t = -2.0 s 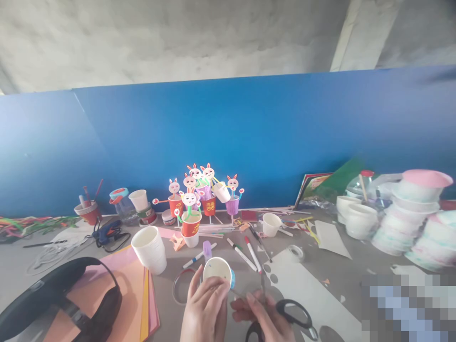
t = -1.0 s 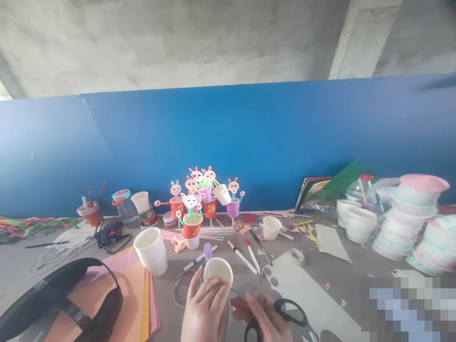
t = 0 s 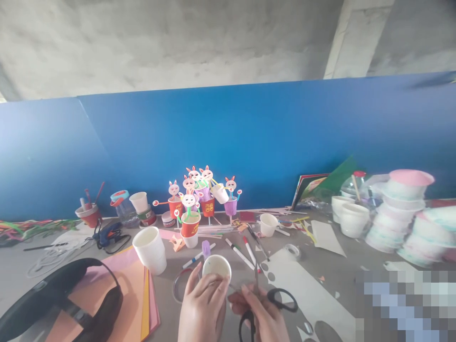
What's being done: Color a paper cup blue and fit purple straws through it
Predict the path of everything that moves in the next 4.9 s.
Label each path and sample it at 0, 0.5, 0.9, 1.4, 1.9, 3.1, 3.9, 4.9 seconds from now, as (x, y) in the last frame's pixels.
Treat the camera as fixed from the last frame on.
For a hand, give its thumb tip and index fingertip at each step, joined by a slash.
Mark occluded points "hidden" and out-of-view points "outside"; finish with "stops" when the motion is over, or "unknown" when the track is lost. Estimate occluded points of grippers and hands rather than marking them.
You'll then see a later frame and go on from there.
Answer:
blue-colored paper cup: (217, 273) (225, 300) (224, 291) (224, 273) (229, 264) (220, 264) (215, 268) (223, 281)
black-handled scissors: (259, 298) (260, 320) (264, 312) (263, 300) (255, 317) (256, 299) (262, 297) (266, 291)
left hand: (218, 294)/(234, 278) (220, 291)/(231, 295) (221, 293)/(232, 289) (217, 292)/(221, 273) (217, 284)/(223, 288) (220, 289)/(221, 290) (223, 291)/(221, 282) (220, 289)/(217, 274)
right hand: (241, 284)/(238, 297) (239, 295)/(243, 320) (238, 294)/(241, 316) (237, 288)/(234, 301) (239, 297)/(230, 304) (233, 286)/(230, 295) (234, 284)/(230, 291) (245, 283)/(241, 278)

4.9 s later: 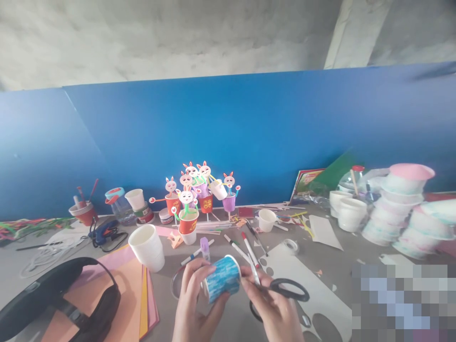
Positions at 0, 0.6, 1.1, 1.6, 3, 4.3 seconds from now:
blue-colored paper cup: (222, 278) (218, 292) (221, 291) (219, 295) (221, 319) (220, 289)
black-handled scissors: (265, 288) (261, 294) (267, 300) (265, 303) (272, 332) (260, 291)
left hand: (218, 287)/(215, 271) (219, 300)/(229, 266) (221, 295)/(227, 263) (220, 305)/(229, 270) (225, 340)/(244, 304) (222, 280)/(221, 253)
right hand: (243, 281)/(239, 275) (240, 289)/(234, 289) (244, 285)/(243, 293) (242, 289)/(244, 310) (241, 319)/outside (237, 297)/(243, 314)

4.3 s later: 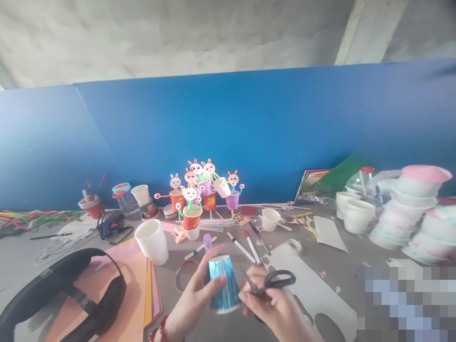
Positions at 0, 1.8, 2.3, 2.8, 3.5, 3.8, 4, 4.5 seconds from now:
blue-colored paper cup: (223, 284) (222, 279) (219, 276) (222, 279) (224, 277) (232, 283) (236, 294) (234, 292)
black-handled scissors: (262, 288) (248, 291) (255, 296) (263, 301) (275, 284) (259, 282) (257, 274) (273, 262)
left hand: (225, 275)/(224, 249) (212, 265)/(225, 255) (214, 259)/(226, 253) (218, 261)/(227, 254) (218, 257)/(224, 252) (222, 259)/(229, 268) (224, 263)/(231, 262) (231, 295)/(235, 265)
right hand: (240, 292)/(246, 309) (258, 296)/(250, 319) unknown

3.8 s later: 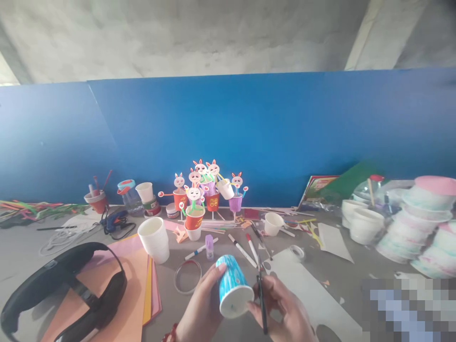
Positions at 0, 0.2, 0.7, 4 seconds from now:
blue-colored paper cup: (233, 286) (237, 298) (235, 296) (231, 299)
black-handled scissors: (261, 287) (259, 279) (277, 268) hidden
left hand: (224, 262)/(230, 271) (225, 266)/(232, 265) (232, 299)/(236, 268) (221, 300)/(233, 284)
right hand: (250, 302)/(254, 299) (250, 290)/(259, 294) (257, 279)/(265, 280) unknown

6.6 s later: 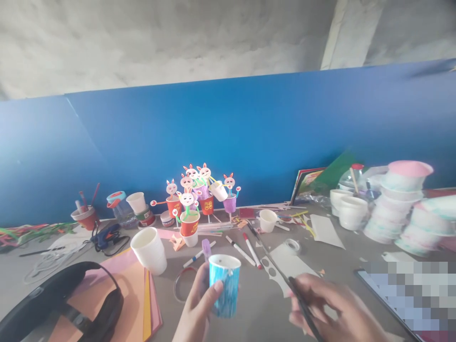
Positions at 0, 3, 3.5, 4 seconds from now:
blue-colored paper cup: (224, 285) (228, 295) stops
black-handled scissors: (289, 283) hidden hidden (263, 296)
left hand: (214, 280)/(217, 261) (226, 300)/(210, 278) (224, 298)/(211, 276) (226, 298)/(212, 275)

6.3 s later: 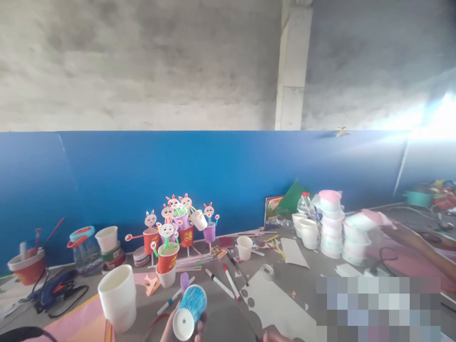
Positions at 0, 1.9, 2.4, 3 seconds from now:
pale purple straw: hidden (202, 257) (217, 258) (212, 261)

